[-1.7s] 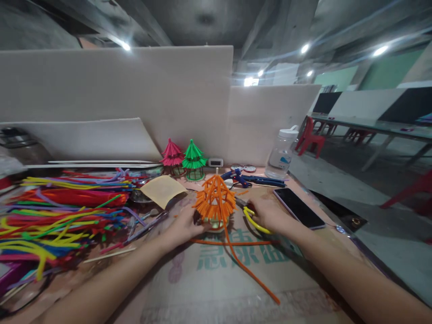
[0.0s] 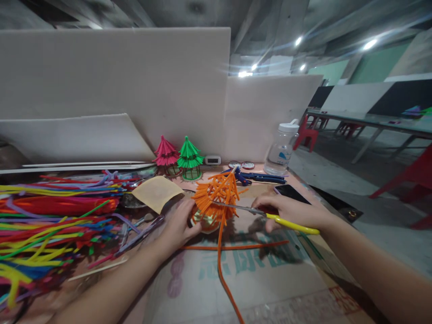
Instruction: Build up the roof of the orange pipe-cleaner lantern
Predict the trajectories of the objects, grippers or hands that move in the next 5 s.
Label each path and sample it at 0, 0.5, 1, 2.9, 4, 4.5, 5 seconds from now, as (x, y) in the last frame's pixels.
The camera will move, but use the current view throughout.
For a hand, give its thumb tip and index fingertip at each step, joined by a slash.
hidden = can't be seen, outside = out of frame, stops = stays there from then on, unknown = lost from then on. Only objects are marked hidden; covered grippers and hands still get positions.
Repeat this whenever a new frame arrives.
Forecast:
orange pipe-cleaner lantern: (216, 200) (215, 201) (211, 200) (206, 197) (206, 203) (204, 203) hidden
scissors with yellow and red handles: (265, 215) (264, 215) (262, 220) (245, 203) (246, 203) (251, 205) (251, 205)
orange pipe cleaner: (220, 270) (220, 270) (220, 270) (220, 270) (220, 270) (249, 290) hidden
orange pipe cleaner: (234, 248) (234, 248) (234, 248) (234, 248) (234, 248) (234, 248) (222, 242)
left hand: (201, 219)/(204, 205) (200, 220)/(204, 203) (202, 218)/(203, 205) (197, 214)/(199, 201) (200, 219)/(204, 209) (192, 218)/(201, 211) unknown
right hand: (261, 234)/(254, 217) (258, 234)/(257, 221) (258, 241)/(258, 225) (248, 204)/(245, 198) (249, 208)/(247, 210) (224, 266)/(229, 262) (231, 243)/(231, 250)

